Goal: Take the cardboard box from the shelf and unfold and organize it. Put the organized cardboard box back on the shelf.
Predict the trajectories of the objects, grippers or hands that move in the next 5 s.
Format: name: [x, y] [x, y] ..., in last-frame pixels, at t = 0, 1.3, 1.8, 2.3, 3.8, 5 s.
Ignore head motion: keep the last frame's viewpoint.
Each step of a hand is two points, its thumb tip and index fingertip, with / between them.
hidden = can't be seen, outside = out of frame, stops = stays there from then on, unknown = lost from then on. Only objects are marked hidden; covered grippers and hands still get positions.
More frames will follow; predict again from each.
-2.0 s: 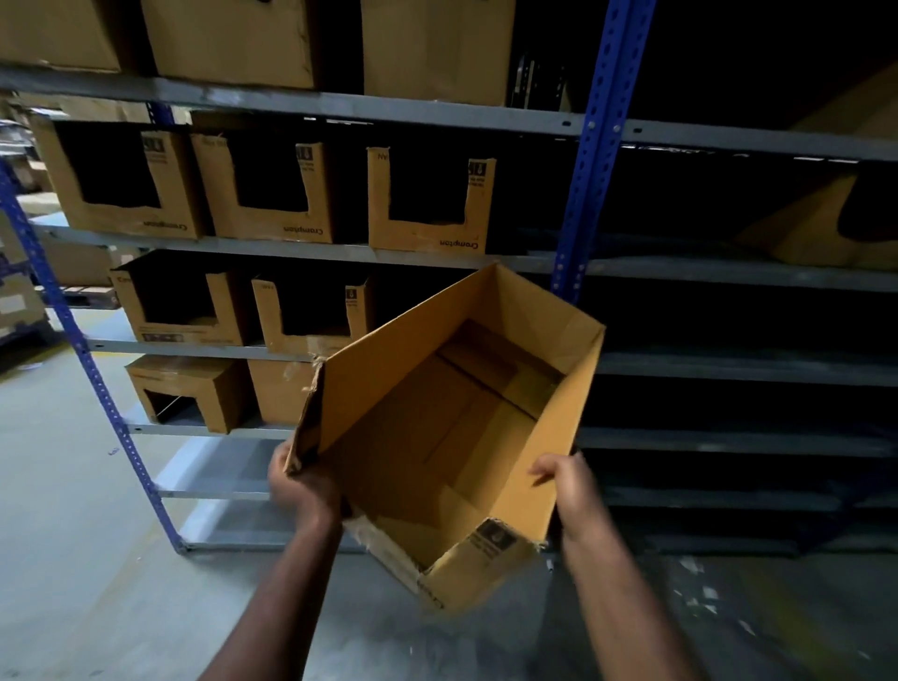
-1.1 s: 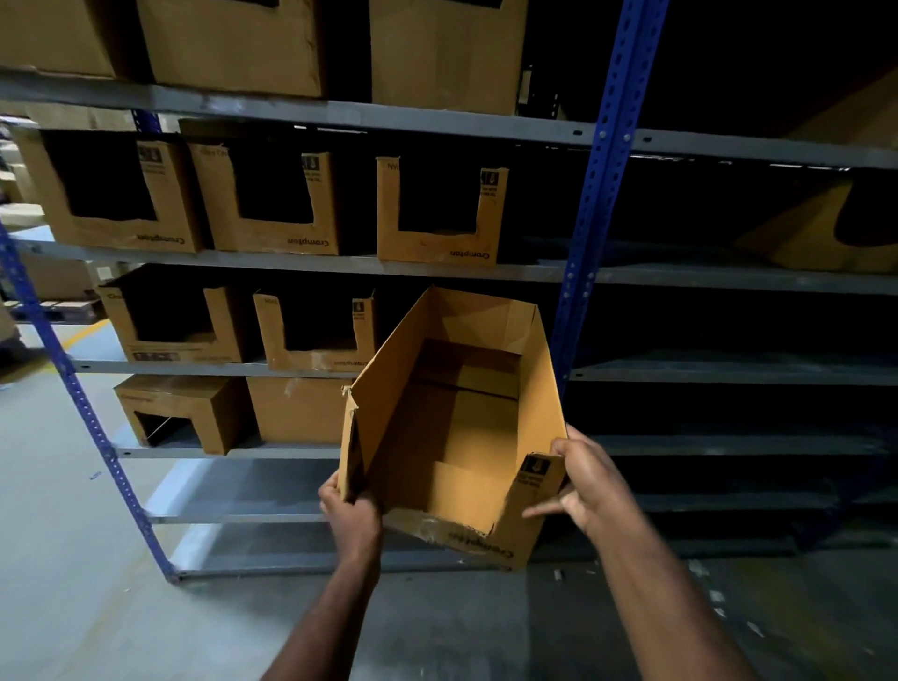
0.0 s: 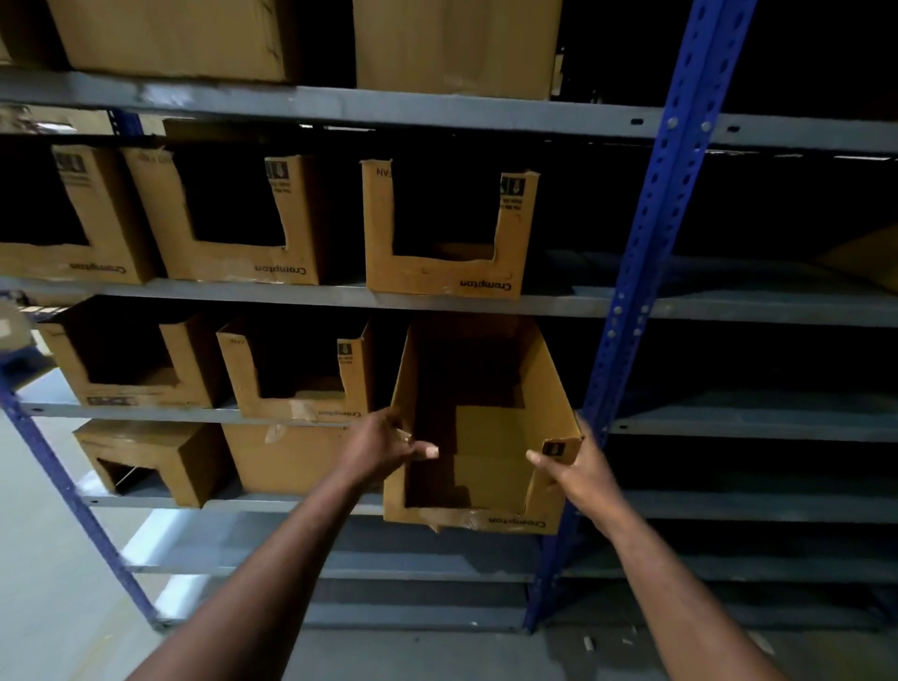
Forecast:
open cardboard box with Crompton print: [480, 428] [462, 371] stops
plain notched cardboard box: hidden [440, 448] [440, 448] [439, 455] [446, 540] outside
left hand: [433, 450]/[410, 435] [408, 363]/[408, 334] [406, 405]/[388, 367] [433, 484]/[421, 447] [367, 562]/[370, 541] outside
right hand: [521, 453]/[564, 413] [499, 363]/[514, 375] [500, 404]/[514, 404] [454, 460]/[471, 456] [520, 575]/[525, 563] outside

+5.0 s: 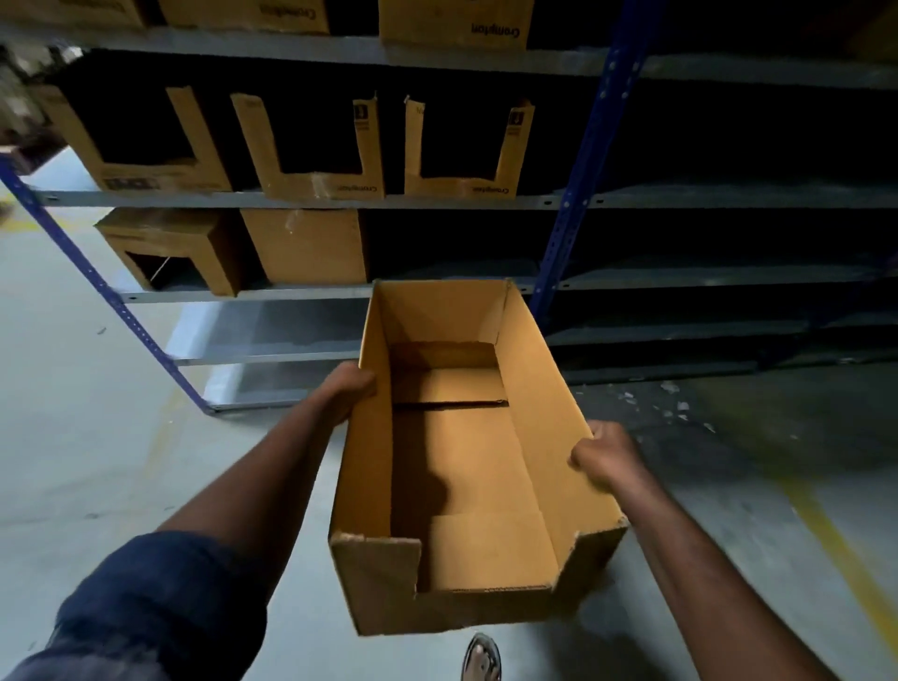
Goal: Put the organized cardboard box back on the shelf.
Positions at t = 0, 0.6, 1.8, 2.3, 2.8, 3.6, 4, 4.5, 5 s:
plain notched cardboard box: [466, 456] [454, 424] [497, 366] [493, 344] [480, 329] [475, 320] [481, 310] [464, 289] [457, 269]
left hand: [375, 383]/[376, 381] [344, 464]/[349, 445] [401, 358]/[402, 362] [418, 359]/[427, 361] [401, 363]/[417, 355] [402, 331]/[404, 305] [408, 323]/[417, 293] [404, 283]/[402, 273] [409, 241]/[411, 243]
right hand: [577, 451]/[568, 440] [545, 434]/[550, 400] [517, 475]/[512, 449] [516, 471]/[507, 439] [492, 461]/[484, 431] [483, 437]/[479, 407] [490, 413]/[486, 389] [475, 362]/[470, 347] [476, 313]/[469, 299]

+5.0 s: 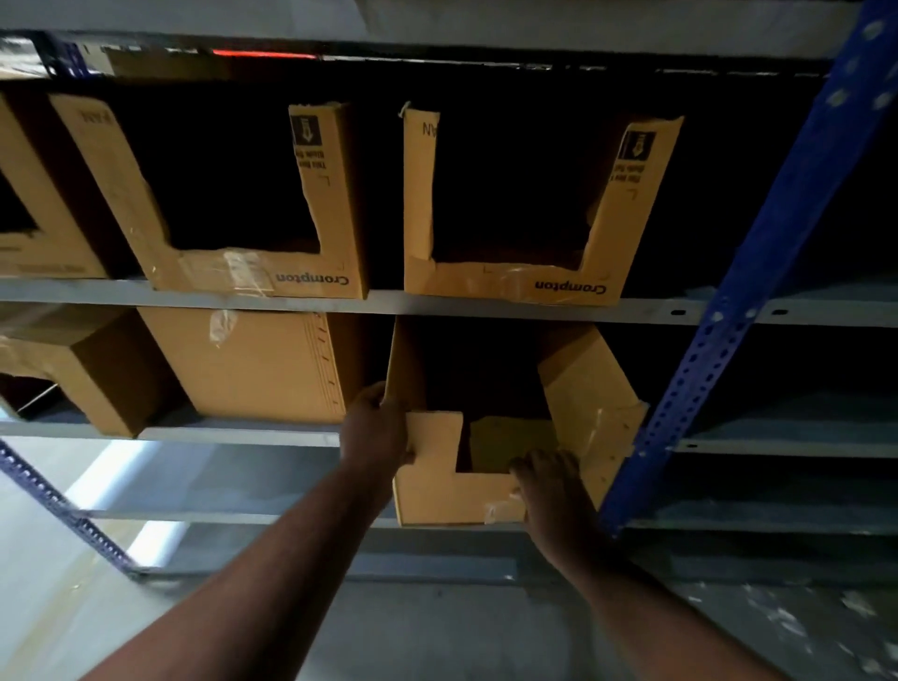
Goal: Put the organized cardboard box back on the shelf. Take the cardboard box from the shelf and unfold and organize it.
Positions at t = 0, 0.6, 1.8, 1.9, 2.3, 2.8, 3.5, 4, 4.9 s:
plain notched cardboard box: [498, 425] [496, 388] [508, 383] stops
plain taped cardboard box: [250, 365] [250, 365] [250, 356] [254, 359] [262, 361] [230, 408] outside outside hidden
left hand: [397, 384]/[404, 385] [408, 317]/[404, 341] [171, 339]/[151, 318] [179, 347]/[168, 324] [191, 360]/[179, 332] [110, 450]/[122, 414] outside outside unknown
right hand: [532, 517]/[518, 488] [506, 431]/[500, 406] [300, 337]/[341, 324] [310, 332]/[356, 325] [295, 353]/[335, 346] [245, 444]/[288, 421] outside outside unknown

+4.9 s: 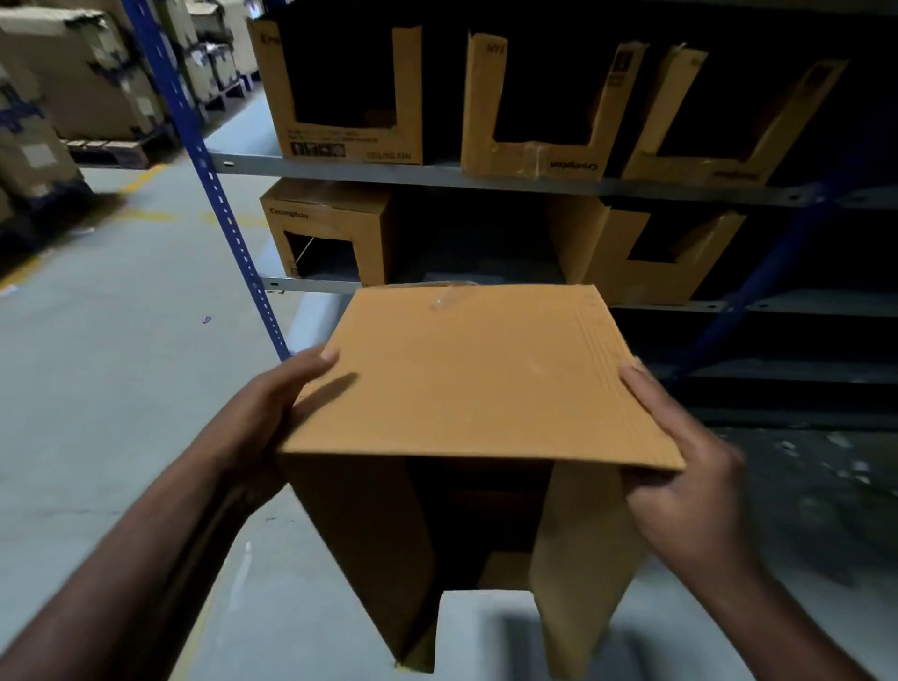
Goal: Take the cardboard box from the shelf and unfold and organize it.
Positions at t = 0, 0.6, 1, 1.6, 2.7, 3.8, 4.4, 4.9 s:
plain taped cardboard box: [477, 456] [515, 451] [498, 437] [507, 398] [505, 354] [499, 306] [496, 263] [496, 248]
left hand: [344, 363]/[370, 354] [364, 516]/[381, 492] [375, 422]/[375, 401] [390, 530]/[392, 506] [388, 425]/[404, 406] [416, 323]/[421, 315] [435, 233]/[425, 246] [445, 202]/[449, 215]
right hand: [641, 482]/[631, 368] [683, 304]/[696, 252] [592, 533]/[621, 515] [619, 455]/[613, 447] [620, 449]/[606, 388] [591, 316]/[603, 300] [504, 329]/[501, 284] [490, 310]/[492, 263]

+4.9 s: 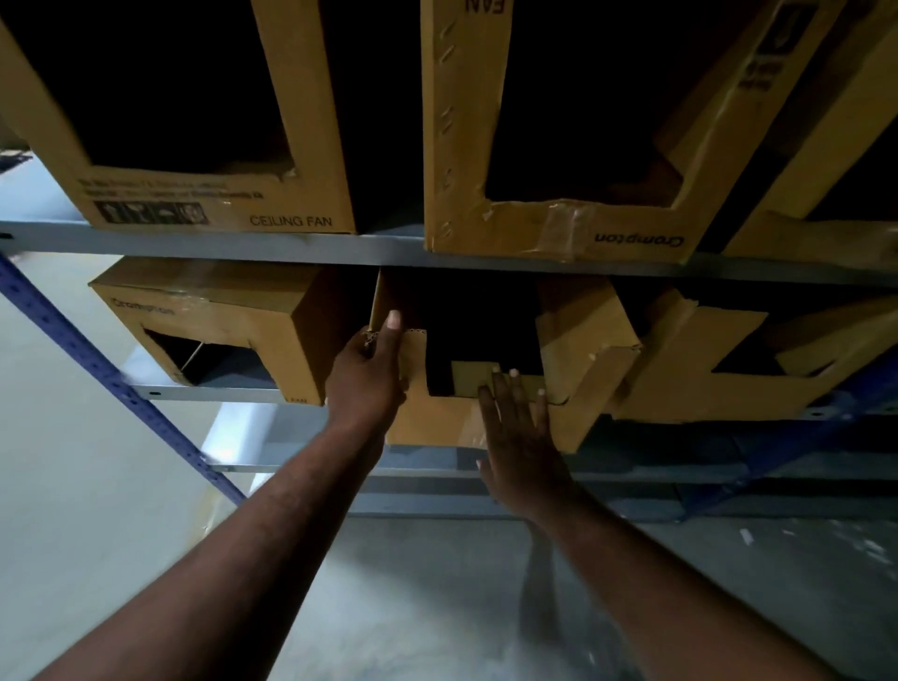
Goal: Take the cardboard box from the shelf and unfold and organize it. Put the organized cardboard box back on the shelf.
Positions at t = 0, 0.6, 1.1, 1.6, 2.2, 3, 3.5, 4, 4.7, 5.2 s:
plain taped cardboard box: [491, 365] [498, 341] [497, 327] [489, 327] stops
Crompton cardboard box with cutout: [227, 327] [227, 327] [227, 327] [225, 325] [247, 329] [211, 486] outside outside outside outside
left hand: [392, 315]/[404, 332] [418, 307]/[402, 297] [293, 360]/[287, 344] [128, 341]/[70, 323] [157, 375]/[112, 345] outside unknown
right hand: [482, 463]/[485, 384] [487, 415]/[488, 338] [468, 401]/[499, 336] [250, 368]/[307, 331] [256, 393]/[329, 358] outside/[337, 648] outside outside outside outside

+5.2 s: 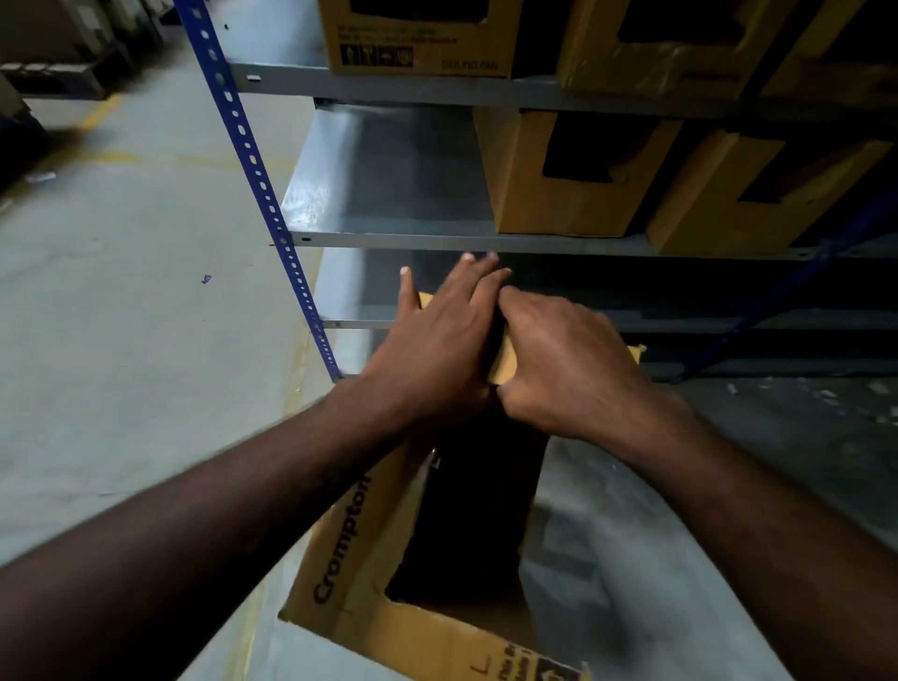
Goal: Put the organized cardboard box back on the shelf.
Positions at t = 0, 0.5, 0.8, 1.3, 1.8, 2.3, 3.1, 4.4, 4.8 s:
Crompton cardboard box with cutout: [442, 498] [438, 497] [485, 488] [517, 509] [506, 491] [452, 410] [424, 333] [431, 267] [433, 228]
left hand: [510, 388]/[505, 255] [414, 391]/[434, 318] [450, 421]/[453, 324] [454, 394]/[448, 385] unknown
right hand: [482, 379]/[483, 303] [564, 349]/[569, 329] [548, 341]/[527, 328] [486, 382]/[461, 371] [664, 302]/[659, 292] [584, 385]/[584, 379] [537, 462]/[510, 423] [543, 324]/[542, 315] [524, 262]/[539, 263]

